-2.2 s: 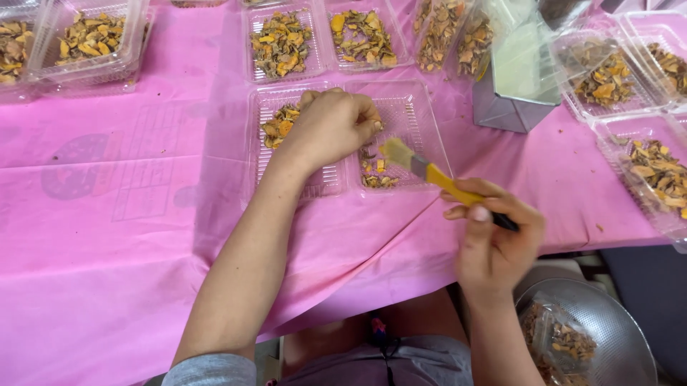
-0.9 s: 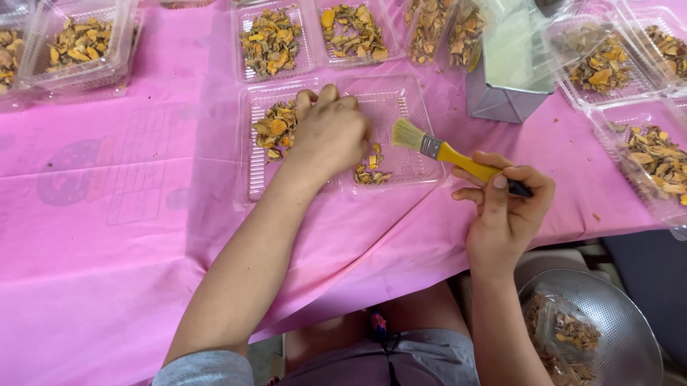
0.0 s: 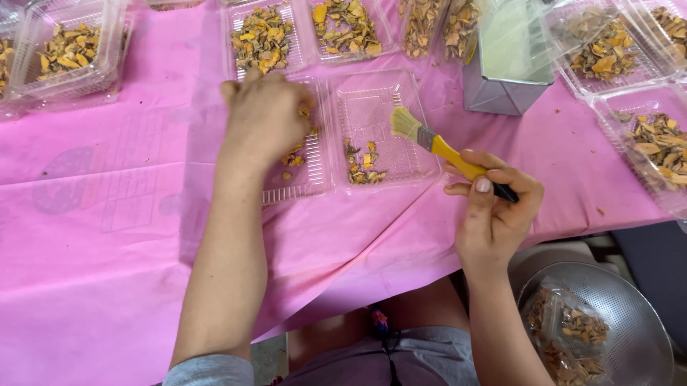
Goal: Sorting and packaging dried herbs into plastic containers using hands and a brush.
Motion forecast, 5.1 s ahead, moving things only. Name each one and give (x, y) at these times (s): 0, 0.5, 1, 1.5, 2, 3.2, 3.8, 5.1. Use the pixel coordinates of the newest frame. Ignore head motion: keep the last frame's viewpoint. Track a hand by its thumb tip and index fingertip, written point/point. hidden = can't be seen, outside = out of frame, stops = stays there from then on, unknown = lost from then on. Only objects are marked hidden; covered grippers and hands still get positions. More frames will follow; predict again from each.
yellow-handled brush: (447, 151) (450, 157) (451, 154) (438, 155) (452, 155) (431, 165) (455, 154) (477, 147)
dried herb slice: hidden hidden (376, 137) (375, 105) hidden hidden hidden hidden
left hand: (301, 124)/(312, 117) (372, 160)/(367, 154) (369, 141)/(378, 119) (362, 110)/(374, 47) (358, 152)/(363, 147) (365, 102)/(365, 108) (370, 164)/(368, 168) (370, 119)/(384, 83)
right hand: (484, 183)/(496, 175) (494, 177)/(501, 173) (495, 186)/(504, 181) (487, 197)/(503, 186) (502, 176)/(515, 172) (485, 193)/(494, 182) (507, 176)/(517, 171) (526, 197)/(551, 186)

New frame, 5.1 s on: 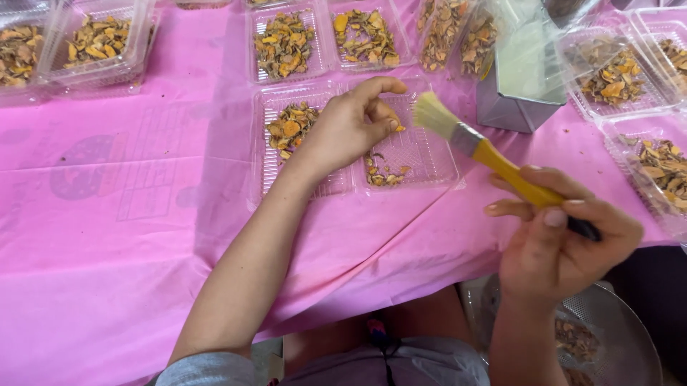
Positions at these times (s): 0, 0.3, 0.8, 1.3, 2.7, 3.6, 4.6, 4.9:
yellow-handled brush: (496, 160) (492, 155) (489, 160) (488, 161) (484, 131) (480, 149) (500, 156) (481, 161)
left hand: (389, 127)/(404, 94) (318, 119)/(329, 112) (382, 185)/(374, 172) (398, 138)/(395, 137) (309, 102)/(329, 99) (373, 149)/(374, 151) (415, 166)/(400, 151) (399, 176)/(398, 176)
right hand: (543, 210)/(567, 202) (544, 182)/(561, 177) (545, 177)/(556, 176) (543, 181)/(556, 178) (518, 161)/(533, 151) (526, 162)/(538, 157) (553, 174)/(568, 173) (531, 175)/(546, 170)

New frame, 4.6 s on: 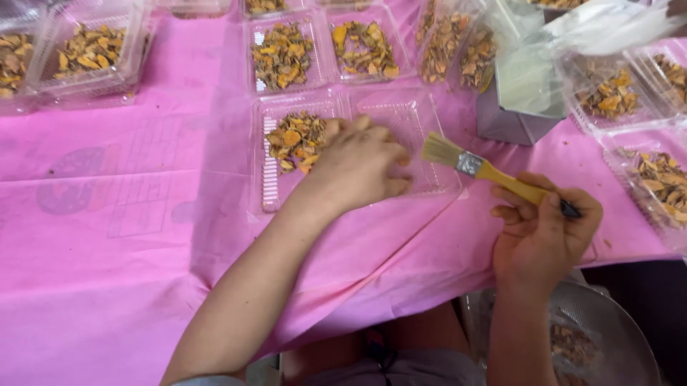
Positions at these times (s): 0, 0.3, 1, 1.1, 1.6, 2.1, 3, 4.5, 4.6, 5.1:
yellow-handled brush: (494, 175) (475, 180) (446, 198) (476, 183) (470, 186) (453, 180) (476, 181) (463, 179) (472, 176) (449, 183)
dried herb slice: hidden hidden hidden hidden hidden hidden hidden (372, 150) (377, 136) (381, 129)
left hand: (408, 183)/(393, 167) (392, 193)/(391, 192) (385, 131)/(391, 112) (386, 132)/(393, 113) (314, 139)/(308, 149) (346, 193)/(344, 184) (382, 136)/(389, 129) (363, 157)/(363, 156) (372, 148)/(372, 144) (386, 137)/(390, 130)
right hand: (546, 195)/(561, 194) (524, 196)/(540, 190) (483, 233)/(479, 224) (510, 235)/(507, 226) (504, 215)/(515, 208) (509, 195)/(523, 190) (513, 230)/(521, 218) (512, 203)/(521, 201) (520, 214)/(533, 210) (500, 228)/(516, 216)

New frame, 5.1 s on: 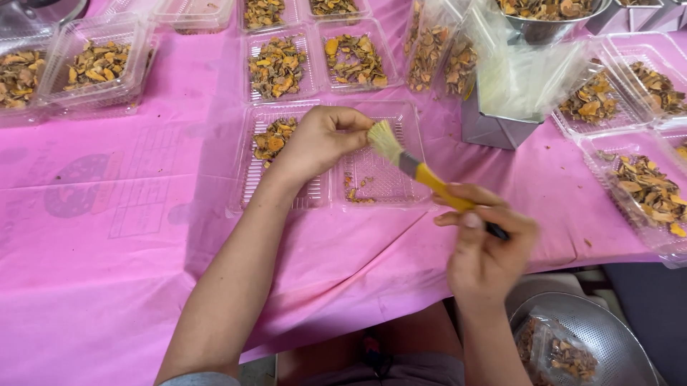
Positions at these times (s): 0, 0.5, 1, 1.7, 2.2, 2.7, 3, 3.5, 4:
yellow-handled brush: (432, 179) (453, 176) (438, 180) (428, 178) (417, 144) (436, 167) (431, 167) (424, 167) (425, 168)
dried herb slice: (371, 132) (374, 136) (381, 142) (369, 134) hidden hidden hidden hidden hidden
left hand: (376, 139)/(379, 133) (371, 144)/(371, 138) (376, 149)/(385, 128) (370, 138)/(381, 117) (300, 130)/(308, 112) (370, 203)/(364, 180) (370, 186)/(373, 176) (362, 188)/(380, 199) (353, 197)/(352, 171)
right hand: (479, 219)/(494, 208) (495, 218)/(513, 210) (477, 219)/(491, 210) (476, 221)/(492, 211) (445, 159)/(448, 152) (473, 179)/(481, 176) (472, 179)/(476, 176) (456, 179)/(459, 177) (458, 180)/(456, 179)

